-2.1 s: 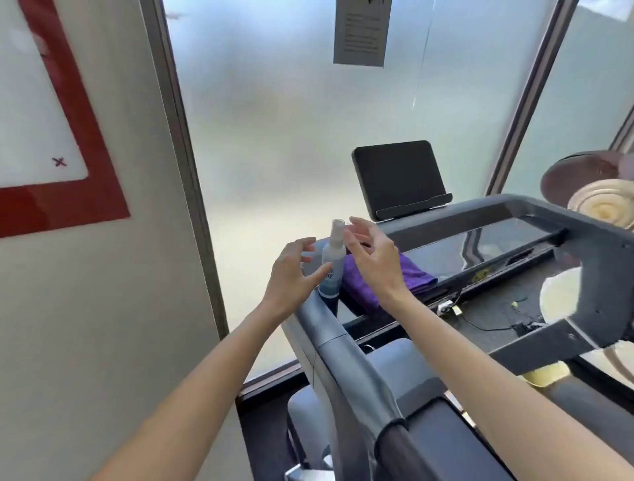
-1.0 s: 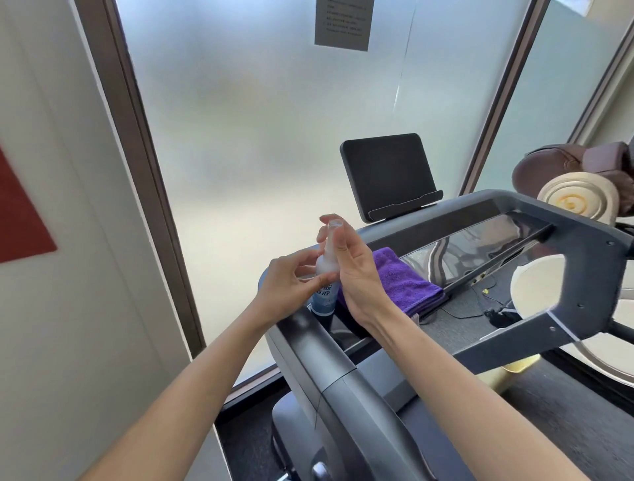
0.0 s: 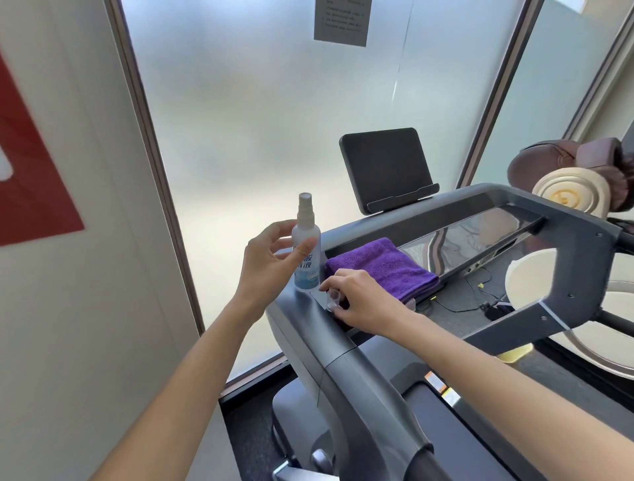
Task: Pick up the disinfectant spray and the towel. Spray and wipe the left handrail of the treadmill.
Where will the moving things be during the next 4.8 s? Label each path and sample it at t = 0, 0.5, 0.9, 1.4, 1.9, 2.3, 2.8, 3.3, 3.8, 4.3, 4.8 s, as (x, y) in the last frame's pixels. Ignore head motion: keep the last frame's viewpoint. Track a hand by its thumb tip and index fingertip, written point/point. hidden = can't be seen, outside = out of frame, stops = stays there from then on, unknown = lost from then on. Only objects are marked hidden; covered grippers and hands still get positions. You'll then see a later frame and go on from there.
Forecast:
white spray bottle with blue label: (306, 250) (327, 250) (377, 230) (410, 233) (434, 267) (434, 264) (439, 252) (448, 265) (547, 356) outside outside
purple towel: (381, 272) (381, 272) (381, 272) (381, 272) (381, 272) (390, 272) (375, 200) (381, 255) hidden hidden hidden
left hand: (313, 238)/(305, 224) (341, 241)/(329, 224) (405, 230)/(372, 216) (423, 249)/(393, 234) (349, 252)/(335, 241) (369, 259)/(357, 258) (347, 177)/(339, 175) (345, 199)/(337, 191) (439, 367)/(416, 346) outside unknown
right hand: (332, 295)/(319, 285) (345, 209)/(349, 191) (393, 185)/(391, 183) (437, 183)/(417, 181) (444, 195)/(441, 209) (444, 200)/(442, 210) (446, 181)/(455, 194) (451, 216)/(479, 199) (534, 291)/(532, 244) outside outside

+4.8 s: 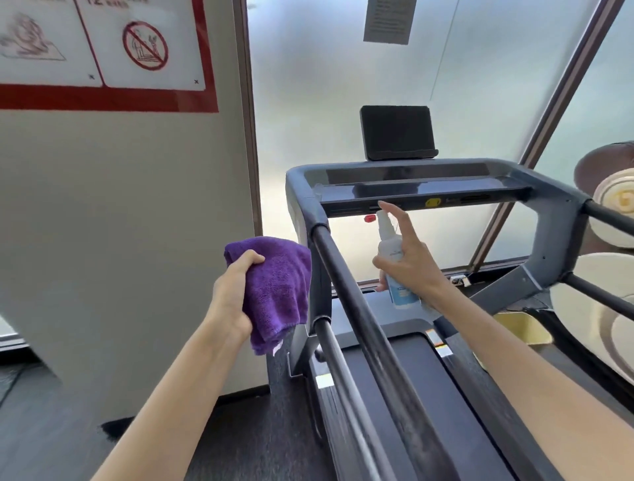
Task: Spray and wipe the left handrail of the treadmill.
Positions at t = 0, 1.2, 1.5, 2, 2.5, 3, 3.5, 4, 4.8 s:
white spray bottle with blue label: (395, 264) (391, 250) (402, 273) (418, 284) (449, 333) (472, 363) (484, 371) (417, 291) (398, 272)
purple towel: (273, 290) (302, 262) (313, 278) (339, 310) (365, 365) (388, 404) (397, 428) (359, 370) (324, 297)
left hand: (269, 255)/(267, 259) (277, 248)/(276, 252) (284, 254)/(283, 258) (297, 268)/(294, 273) (303, 294)/(301, 297) (309, 309)/(308, 312) (311, 319)/(308, 320) (300, 306)/(298, 307) (293, 274)/(288, 272)
right hand: (376, 259)/(376, 205) (381, 250)/(367, 213) (389, 274)/(377, 237) (409, 282)/(391, 243) (431, 329)/(424, 288) (451, 357)/(443, 310) (460, 367)/(457, 319) (406, 290)/(400, 250) (383, 268)/(379, 228)

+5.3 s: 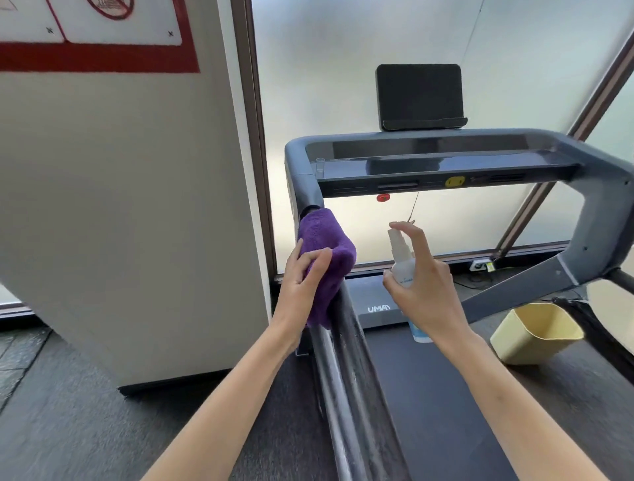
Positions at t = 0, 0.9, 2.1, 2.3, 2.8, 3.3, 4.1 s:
white spray bottle with blue label: (408, 283) (418, 284) (432, 314) (425, 309) (435, 306) (435, 316) (423, 309)
purple towel: (325, 258) (335, 270) (336, 287) (335, 282) (333, 280) (337, 287) (332, 277)
left hand: (336, 253)/(339, 251) (359, 272)/(352, 242) (377, 280)/(353, 250) (360, 273)/(344, 244) (371, 286)/(365, 264) (370, 293)/(373, 295) (364, 284)/(359, 286)
right hand: (388, 271)/(391, 225) (398, 274)/(401, 227) (409, 298)/(418, 252) (404, 293)/(413, 247) (412, 290)/(424, 243) (407, 298)/(424, 253) (402, 296)/(412, 250)

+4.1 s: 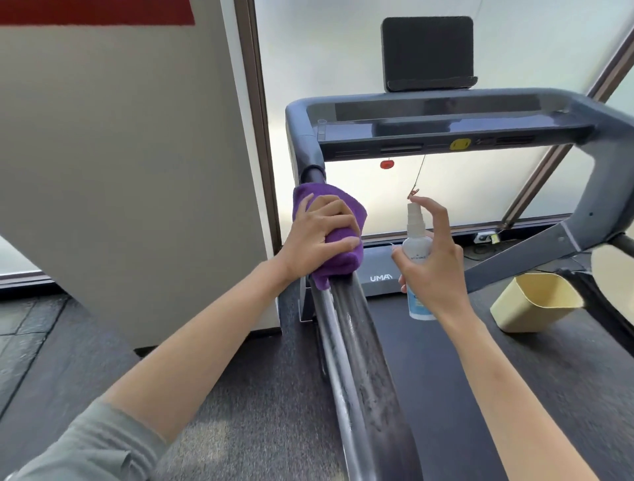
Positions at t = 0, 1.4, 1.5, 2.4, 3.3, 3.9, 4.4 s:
white spray bottle with blue label: (418, 261) (474, 348) (475, 354) outside (459, 448) (289, 388) (307, 357)
purple towel: (330, 230) (380, 409) (385, 423) outside (302, 396) (229, 319) (248, 283)
left hand: (361, 235)/(357, 240) (420, 440)/(418, 425) (431, 454)/(433, 433) outside/(426, 442) (319, 370)/(320, 347) (246, 309)/(255, 297) (265, 284)/(271, 274)
right hand: (399, 249)/(409, 202) (444, 318)/(474, 272) (447, 324)/(474, 279) (484, 479)/(534, 439) (411, 397)/(453, 331) (287, 360)/(312, 324) (311, 336)/(336, 312)

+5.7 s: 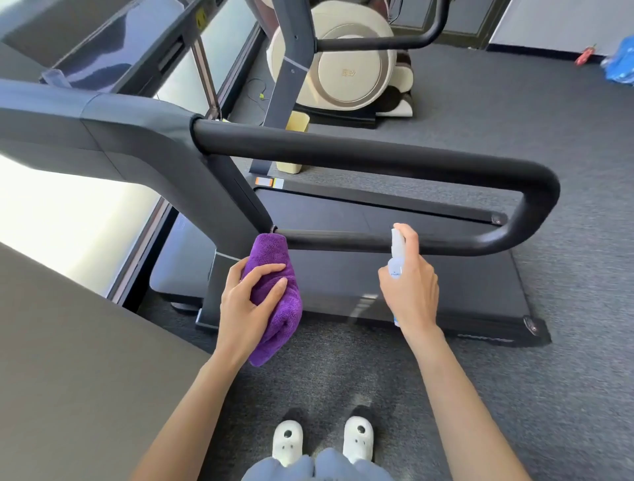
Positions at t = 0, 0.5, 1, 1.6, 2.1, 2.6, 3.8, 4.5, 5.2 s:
white spray bottle with blue label: (398, 275) (438, 275) (470, 281) (449, 280) (440, 270) (435, 271) (433, 272) (502, 294) (526, 301)
purple towel: (271, 297) (299, 299) (335, 291) (320, 237) (319, 228) (323, 245) (309, 242) (338, 245) (389, 246)
left hand: (284, 281)/(285, 267) (313, 284)/(314, 271) (347, 276)/(350, 263) (338, 234)/(331, 198) (329, 210)/(329, 198) (345, 238)/(334, 216) (345, 229)/(326, 225) (374, 231)/(353, 223) (429, 254)/(400, 222)
right hand: (395, 269)/(397, 227) (431, 267)/(439, 227) (461, 273)/(473, 232) (439, 272)/(445, 230) (430, 262)/(435, 221) (424, 264)/(428, 224) (420, 263)/(428, 223) (487, 282)/(505, 245) (509, 288)/(530, 252)

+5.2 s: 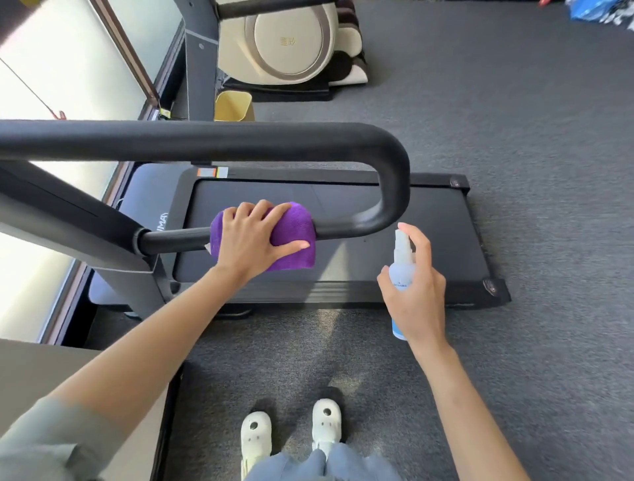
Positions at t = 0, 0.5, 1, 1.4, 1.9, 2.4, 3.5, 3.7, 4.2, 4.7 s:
white spray bottle with blue label: (401, 283) (404, 279) (413, 281) (425, 278) (412, 287) (393, 280) (312, 279) (307, 282) (351, 283) (362, 274)
purple towel: (266, 237) (298, 235) (343, 228) (360, 219) (281, 235) (305, 232) (196, 240) (181, 243) (280, 236) (282, 236)
left hand: (305, 242)/(283, 207) (333, 242)/(312, 207) (386, 223)/(356, 204) (395, 213)/(371, 182) (317, 250)/(298, 206) (337, 250)/(325, 202) (232, 259)/(219, 215) (219, 258)/(204, 217) (330, 245)/(311, 209) (326, 248)/(309, 204)
right hand: (388, 270)/(399, 229) (391, 266)/(404, 225) (396, 266)/(413, 225) (408, 262)/(428, 220) (397, 272)/(414, 232) (380, 266)/(392, 222) (303, 267)/(305, 220) (298, 268)/(300, 224) (341, 269)/(350, 224) (351, 261)/(360, 216)

